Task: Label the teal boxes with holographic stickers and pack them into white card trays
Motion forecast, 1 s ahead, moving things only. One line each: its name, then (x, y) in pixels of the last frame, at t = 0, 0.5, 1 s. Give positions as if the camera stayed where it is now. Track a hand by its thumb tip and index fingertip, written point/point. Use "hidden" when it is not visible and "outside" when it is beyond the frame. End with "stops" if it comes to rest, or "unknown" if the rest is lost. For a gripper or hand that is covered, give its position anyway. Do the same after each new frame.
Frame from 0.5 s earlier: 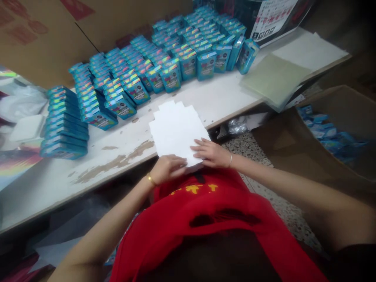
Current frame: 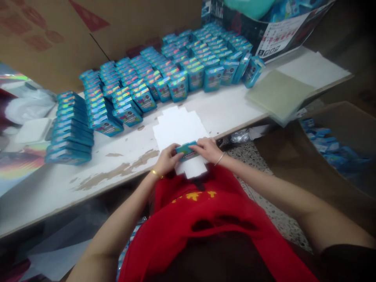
left hand: (184, 154)/(183, 150) (182, 151)/(180, 142) (187, 158)/(184, 143)
right hand: (189, 146)/(198, 153) (187, 145)/(186, 136) (188, 158)/(186, 141)

